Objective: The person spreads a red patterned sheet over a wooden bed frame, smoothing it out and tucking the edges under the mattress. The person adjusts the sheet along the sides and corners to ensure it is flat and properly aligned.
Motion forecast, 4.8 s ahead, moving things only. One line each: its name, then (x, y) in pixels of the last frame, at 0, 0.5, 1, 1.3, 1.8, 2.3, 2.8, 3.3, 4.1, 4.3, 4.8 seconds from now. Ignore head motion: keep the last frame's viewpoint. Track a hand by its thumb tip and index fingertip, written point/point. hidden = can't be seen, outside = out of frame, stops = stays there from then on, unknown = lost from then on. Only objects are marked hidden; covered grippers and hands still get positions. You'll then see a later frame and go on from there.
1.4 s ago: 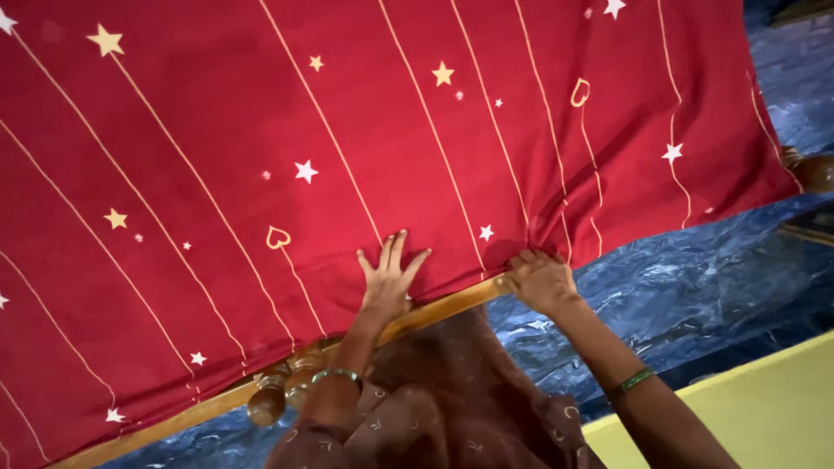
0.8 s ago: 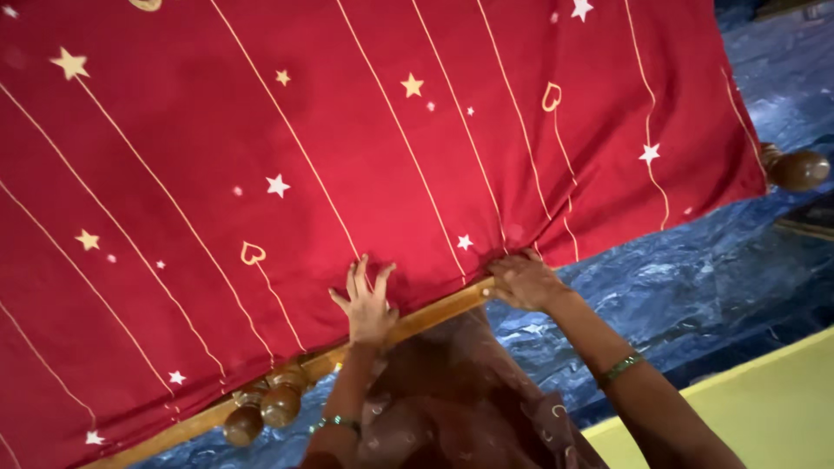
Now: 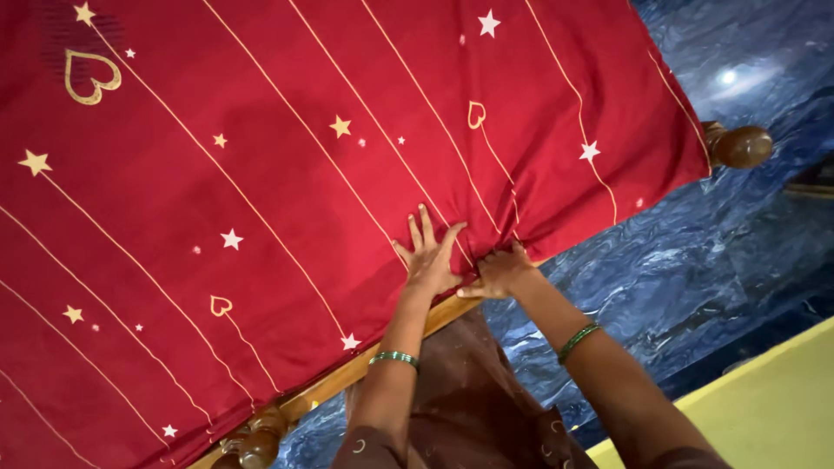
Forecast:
red bedsheet with stars and hearts: (300, 182) (320, 163) (330, 159) (346, 127) (369, 105) (364, 127) (384, 118) (393, 120) (391, 136) stops
grey-edged mattress: hidden hidden hidden hidden hidden hidden hidden (689, 51) (702, 16) (704, 7) (700, 34)
left hand: (458, 283)/(461, 220) (458, 272)/(457, 201) (461, 273)/(455, 202) (475, 257)/(456, 187) (516, 245)/(463, 179) (516, 243)/(468, 179) (539, 231)/(489, 171) (559, 222)/(528, 160) (561, 245)/(544, 239) (544, 225)/(555, 211) (539, 189)/(564, 183)
right hand: (459, 296)/(482, 267) (535, 258)/(531, 242) (568, 214)/(601, 188) (575, 207)/(597, 181) (657, 101)/(673, 80) (642, 102)/(677, 103) (660, 90)/(685, 82) (677, 101)/(675, 86) (699, 88)/(694, 71) (707, 85)/(703, 67) (711, 80)/(701, 72)

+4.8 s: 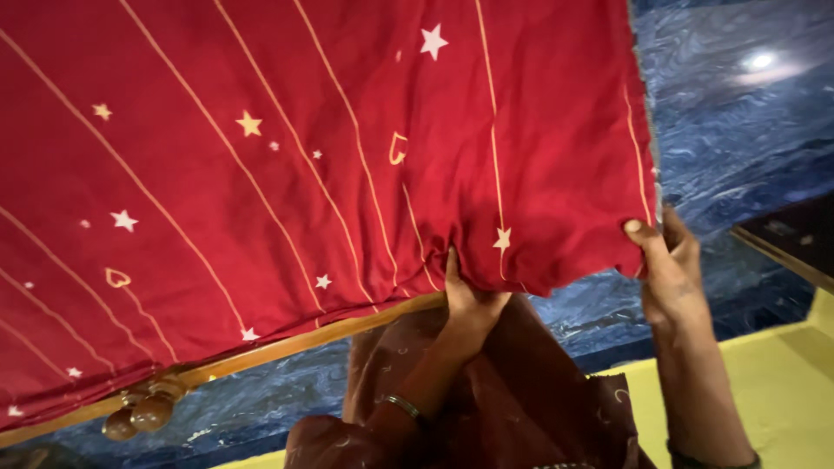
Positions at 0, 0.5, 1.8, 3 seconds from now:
red bedsheet with stars and hearts: (293, 163) (309, 168) (301, 153) (268, 108)
left hand: (450, 249)/(483, 240) (451, 249)/(479, 239) (456, 248)/(475, 240) (479, 225)/(459, 240)
right hand: (630, 224)/(635, 196) (618, 246)/(650, 221) (652, 150)/(692, 135) (762, 239)/(753, 238)

